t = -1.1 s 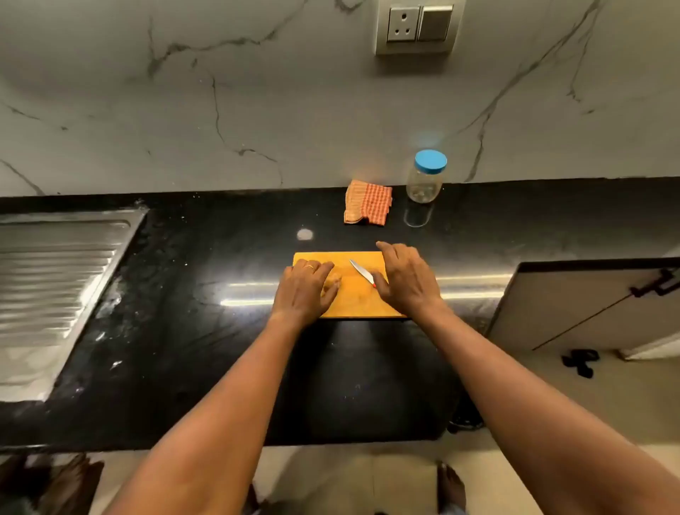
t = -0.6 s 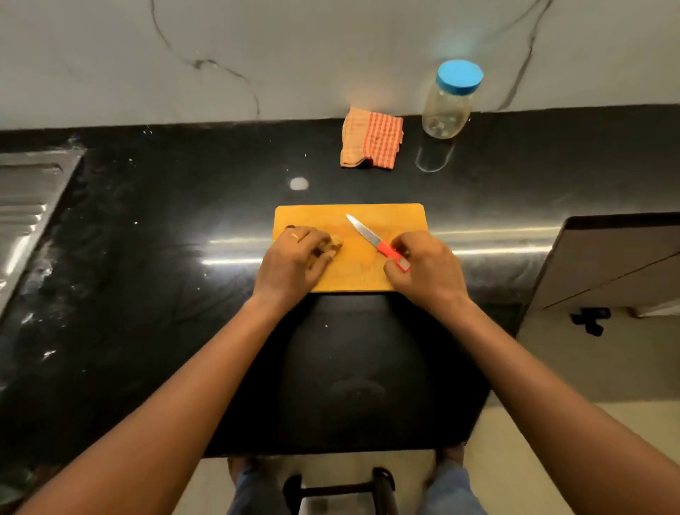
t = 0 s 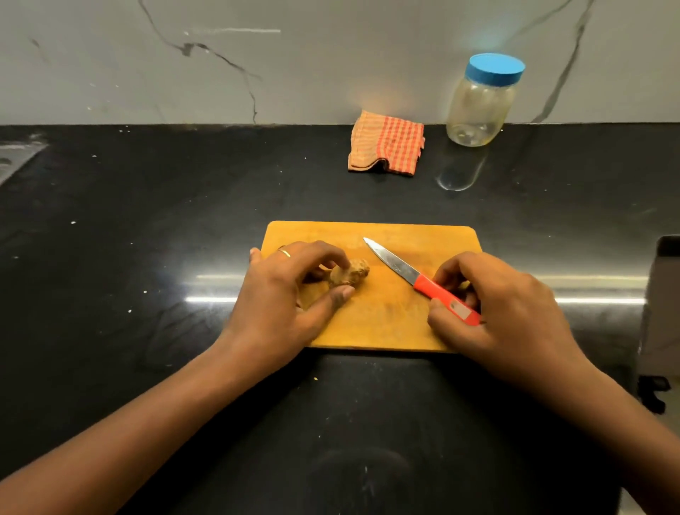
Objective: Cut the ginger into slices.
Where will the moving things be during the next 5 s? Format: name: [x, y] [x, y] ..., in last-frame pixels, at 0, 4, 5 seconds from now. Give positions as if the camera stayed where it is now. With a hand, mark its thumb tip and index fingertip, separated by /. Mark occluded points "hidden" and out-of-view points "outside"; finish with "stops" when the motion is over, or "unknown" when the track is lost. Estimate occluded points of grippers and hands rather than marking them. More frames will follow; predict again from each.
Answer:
piece of ginger: [346, 274] [361, 332] [361, 333]
left hand: [353, 289]/[347, 265] [365, 346]/[372, 312] [365, 345]/[370, 315]

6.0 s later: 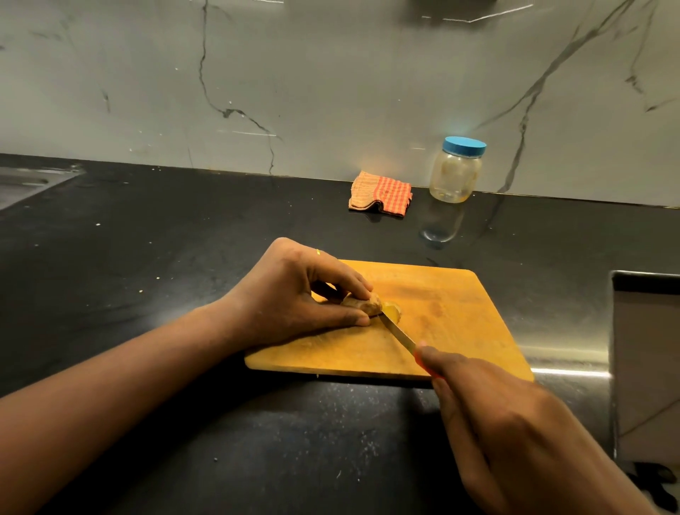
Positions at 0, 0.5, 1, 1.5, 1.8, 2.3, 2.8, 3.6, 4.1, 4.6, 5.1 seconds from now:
red-handled knife: [410, 346] [405, 319] [405, 320] [395, 315] [396, 321] [394, 322] [394, 325] [405, 345] [407, 328] [404, 328] [396, 324]
right hand: [437, 406]/[413, 354] [419, 384]/[406, 333] [422, 389]/[404, 338] [408, 385]/[396, 326] [415, 388]/[397, 334] [420, 400]/[398, 334] [405, 375]/[385, 328] [427, 414]/[404, 354] [417, 397]/[402, 342] [418, 398]/[401, 340] [415, 393]/[394, 336]

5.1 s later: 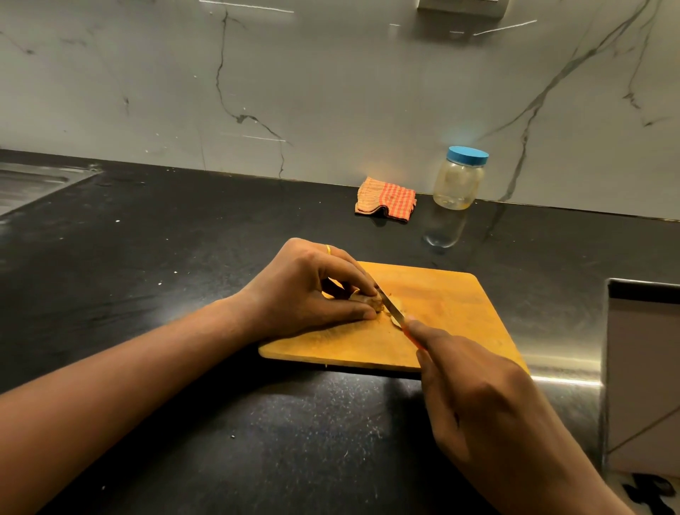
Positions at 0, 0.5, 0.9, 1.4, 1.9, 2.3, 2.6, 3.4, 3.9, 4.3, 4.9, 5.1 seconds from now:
red-handled knife: [401, 320] [401, 323] [401, 326] [398, 323] [392, 317] [390, 320] [389, 321] [405, 320] [390, 312] [386, 307] [393, 321] [389, 316]
right hand: [417, 384]/[399, 330] [420, 390]/[400, 336] [414, 383]/[395, 338] [406, 366]/[387, 333] [400, 363]/[385, 325] [402, 375]/[387, 331] [401, 381]/[385, 336] [413, 372]/[396, 332] [406, 374]/[391, 320] [404, 371]/[390, 316] [407, 377]/[390, 328] [404, 371]/[387, 324]

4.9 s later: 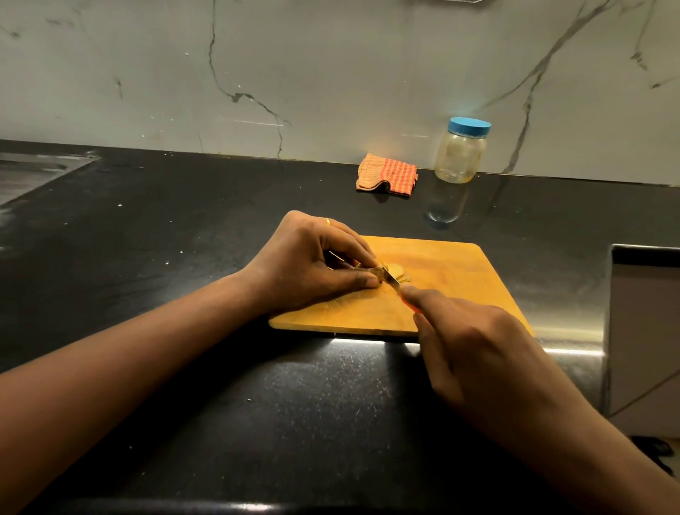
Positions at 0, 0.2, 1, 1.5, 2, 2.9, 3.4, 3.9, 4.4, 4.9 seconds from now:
red-handled knife: [398, 288] [394, 283] [416, 285] [409, 290] [388, 280] [381, 277] [391, 292] [403, 302] [405, 290] [388, 282]
right hand: [414, 341]/[396, 295] [410, 335]/[392, 292] [427, 318]/[409, 288] [416, 329]/[398, 291] [402, 336]/[385, 291] [421, 353]/[394, 294] [418, 360]/[394, 307] [430, 359]/[406, 314] [415, 331]/[396, 297] [406, 344]/[390, 292]

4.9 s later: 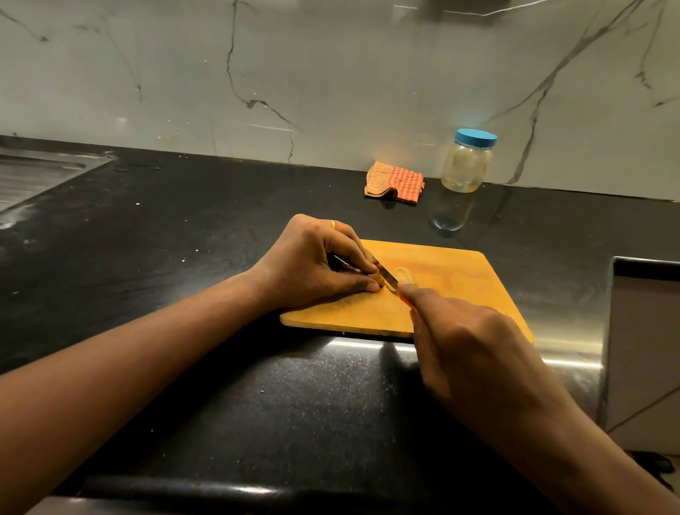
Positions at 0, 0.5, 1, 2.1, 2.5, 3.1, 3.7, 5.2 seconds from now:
red-handled knife: [396, 286] [386, 278] [390, 286] [419, 289] [439, 283] [408, 298] [386, 281] [389, 291]
right hand: [412, 345]/[398, 295] [408, 336]/[393, 289] [419, 354]/[399, 303] [431, 303]/[417, 290] [453, 301]/[433, 281] [419, 344]/[403, 305] [407, 343]/[392, 298] [398, 329]/[385, 298]

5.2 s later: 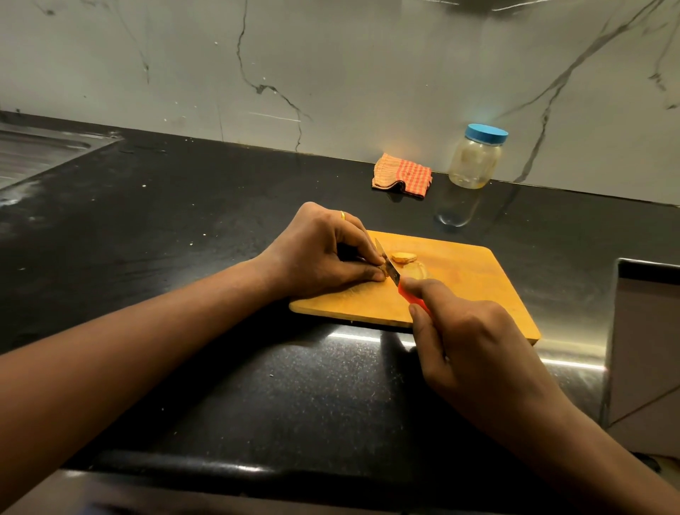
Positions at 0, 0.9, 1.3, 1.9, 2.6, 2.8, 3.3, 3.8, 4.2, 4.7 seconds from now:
red-handled knife: [399, 281] [395, 283] [423, 288] [426, 280] [390, 271] [389, 277] [386, 272] [392, 288] [397, 300] [414, 306]
right hand: [408, 319]/[395, 289] [409, 334]/[395, 297] [437, 313]/[421, 287] [436, 305]/[424, 276] [404, 327]/[392, 279] [413, 349]/[396, 296] [401, 326]/[387, 279] [395, 309]/[385, 286] [402, 346]/[390, 310] [422, 347]/[409, 314]

